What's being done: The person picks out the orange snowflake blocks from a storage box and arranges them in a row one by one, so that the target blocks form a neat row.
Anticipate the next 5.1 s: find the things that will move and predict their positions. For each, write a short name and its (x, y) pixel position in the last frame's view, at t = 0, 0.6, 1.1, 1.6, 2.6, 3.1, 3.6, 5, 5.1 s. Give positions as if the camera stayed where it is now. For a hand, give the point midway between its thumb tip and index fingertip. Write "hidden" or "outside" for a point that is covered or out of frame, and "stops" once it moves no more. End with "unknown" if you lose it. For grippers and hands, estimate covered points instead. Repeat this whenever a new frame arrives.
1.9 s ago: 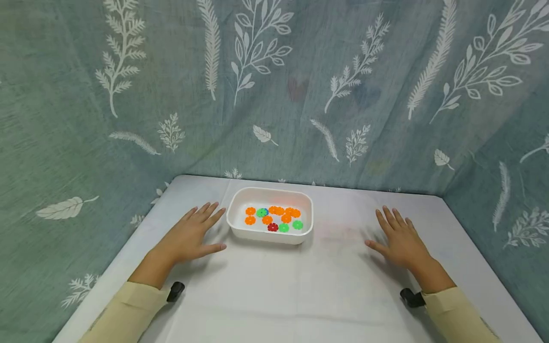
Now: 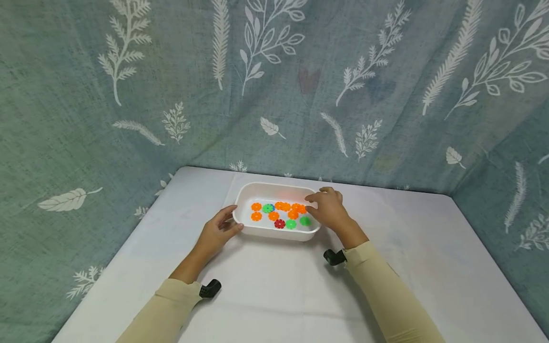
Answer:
orange snowflake block: (302, 210) (301, 209) (301, 209) (299, 211) (309, 202) (322, 198) (328, 207) (330, 213) (330, 213)
right hand: (295, 204) (291, 208) (292, 210) (292, 212) (301, 199) (316, 195) (321, 204) stops

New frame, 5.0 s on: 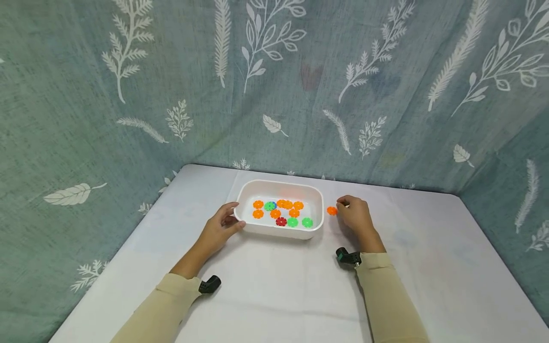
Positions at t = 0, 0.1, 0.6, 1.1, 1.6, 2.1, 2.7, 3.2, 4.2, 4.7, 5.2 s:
orange snowflake block: (294, 212) (294, 212) (294, 212) (294, 212) (293, 209) (293, 210) (292, 211) (292, 207) (301, 194) (317, 192) (332, 197)
right hand: (327, 203) (326, 200) (309, 196) (284, 200) (281, 215) (281, 215) (281, 215) (279, 212) (291, 195) (308, 193) (322, 197)

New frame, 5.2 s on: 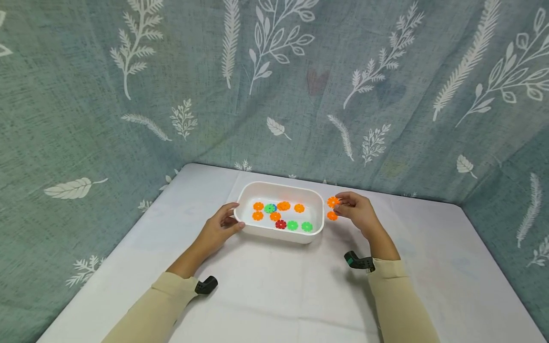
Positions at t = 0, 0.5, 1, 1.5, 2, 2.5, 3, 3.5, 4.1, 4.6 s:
orange snowflake block: (334, 202) (343, 206) (348, 214) stops
right hand: (324, 202) (333, 206) (338, 212) (340, 216) (338, 217) (337, 219) (337, 205) (324, 196) (303, 191) (291, 193)

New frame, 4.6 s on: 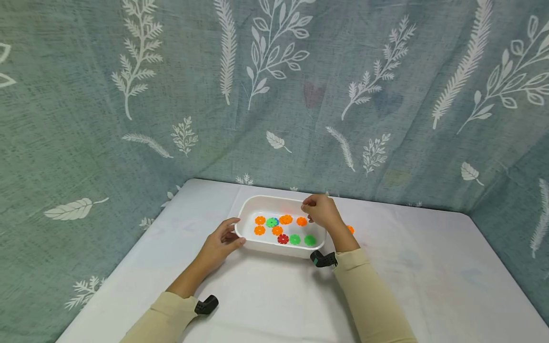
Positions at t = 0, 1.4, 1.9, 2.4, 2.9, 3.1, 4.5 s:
orange snowflake block: (302, 221) hidden hidden hidden (297, 224) (298, 224) (310, 210)
right hand: (291, 205) (289, 219) (288, 223) (285, 220) (286, 220) (288, 221) (295, 212)

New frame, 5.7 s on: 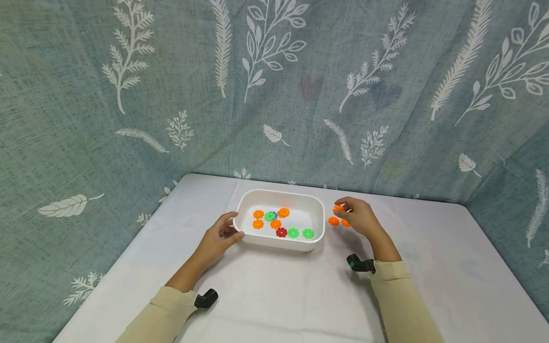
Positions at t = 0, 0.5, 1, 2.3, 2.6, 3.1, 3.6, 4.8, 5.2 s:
orange snowflake block: (338, 209) (351, 211) (360, 214) (362, 220) (361, 222) stops
right hand: (323, 207) (336, 210) (345, 214) (347, 220) (350, 220) (348, 223) (342, 214) (288, 199) (273, 203)

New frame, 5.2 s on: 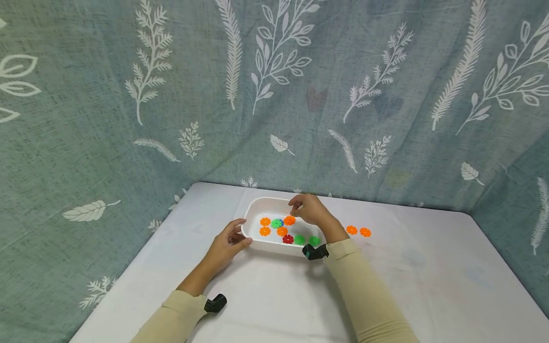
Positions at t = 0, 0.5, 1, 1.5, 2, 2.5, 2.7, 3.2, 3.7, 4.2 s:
orange snowflake block: (290, 220) (289, 220) (291, 218) (293, 219) (293, 215) (300, 212) (303, 211) (313, 209) (326, 210) (335, 212)
right hand: (280, 209) (279, 217) (280, 221) (284, 224) (285, 217) (288, 213) (291, 211) (302, 207) (314, 207) (325, 211)

